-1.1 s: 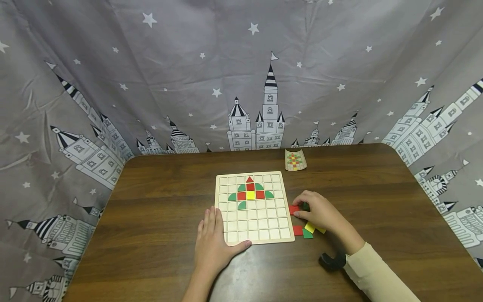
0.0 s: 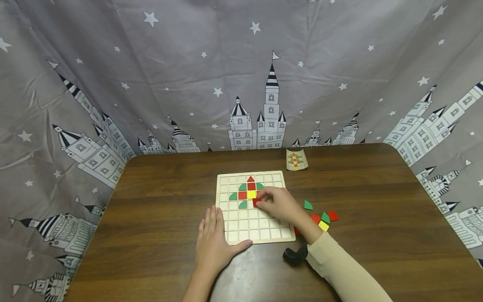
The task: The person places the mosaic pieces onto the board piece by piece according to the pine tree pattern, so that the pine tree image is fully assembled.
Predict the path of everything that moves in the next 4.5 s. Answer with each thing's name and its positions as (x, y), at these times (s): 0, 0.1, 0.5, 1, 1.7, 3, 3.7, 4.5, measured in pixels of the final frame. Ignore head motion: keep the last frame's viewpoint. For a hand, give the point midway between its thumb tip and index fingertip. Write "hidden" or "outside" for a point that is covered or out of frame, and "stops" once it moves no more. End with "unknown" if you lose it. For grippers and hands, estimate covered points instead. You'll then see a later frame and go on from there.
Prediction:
right hand: (248, 202) (246, 203) (243, 204) (243, 203) (243, 205) (311, 198) (296, 201) (287, 200)

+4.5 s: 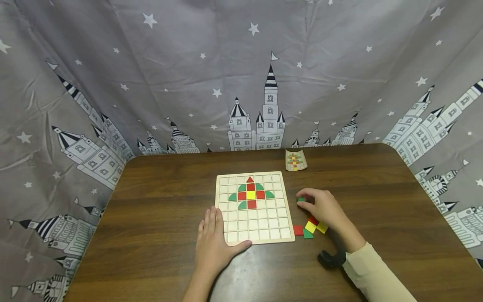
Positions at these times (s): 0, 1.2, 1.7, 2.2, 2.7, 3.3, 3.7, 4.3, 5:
green quarter-circle tile: (302, 200) (261, 202) stops
right hand: (287, 201) (247, 202) (247, 203) (247, 203) (247, 205) (250, 203) (280, 194) (315, 205) (313, 216)

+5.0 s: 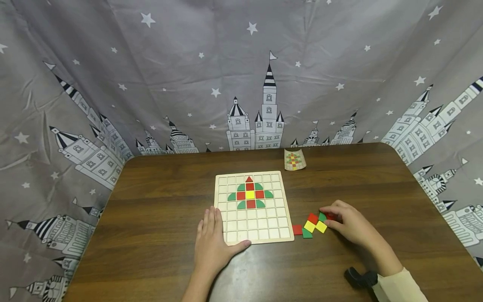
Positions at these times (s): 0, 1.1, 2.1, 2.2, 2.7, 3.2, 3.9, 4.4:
green quarter-circle tile: (323, 217) (320, 212) (266, 206) (257, 208) (232, 215) stops
right hand: (312, 216) (308, 213) (259, 205) (251, 207) (225, 214) stops

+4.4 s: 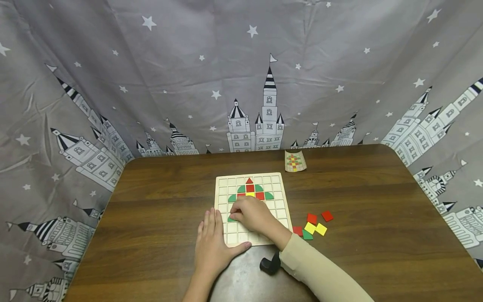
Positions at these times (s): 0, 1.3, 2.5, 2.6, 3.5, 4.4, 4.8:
red square tile: (328, 216) (328, 216) (328, 216) (327, 216) (322, 211) (250, 212) (242, 215)
right hand: (221, 216) (224, 220) (311, 212) (312, 214) (307, 212) (238, 212) (230, 215)

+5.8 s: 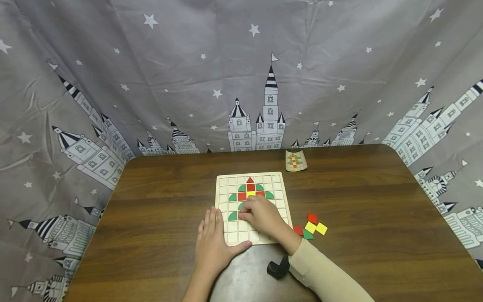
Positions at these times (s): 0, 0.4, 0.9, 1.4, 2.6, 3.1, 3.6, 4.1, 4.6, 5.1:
yellow square tile: (321, 228) (321, 228) (321, 228) hidden (319, 221) (289, 211) (254, 215) stops
right hand: (231, 216) (232, 216) (246, 213) (295, 214) (308, 221) (278, 211) (244, 214) stops

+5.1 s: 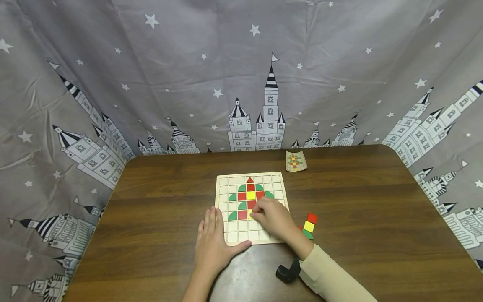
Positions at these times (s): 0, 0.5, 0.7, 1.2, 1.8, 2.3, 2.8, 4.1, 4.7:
red square tile: (312, 218) (312, 218) (312, 218) (312, 218) (311, 218) (313, 217) (304, 211) (263, 213) (263, 214)
right hand: (243, 215) (244, 215) (249, 212) (295, 207) (300, 215) (301, 217) (290, 211) (251, 214) (251, 214)

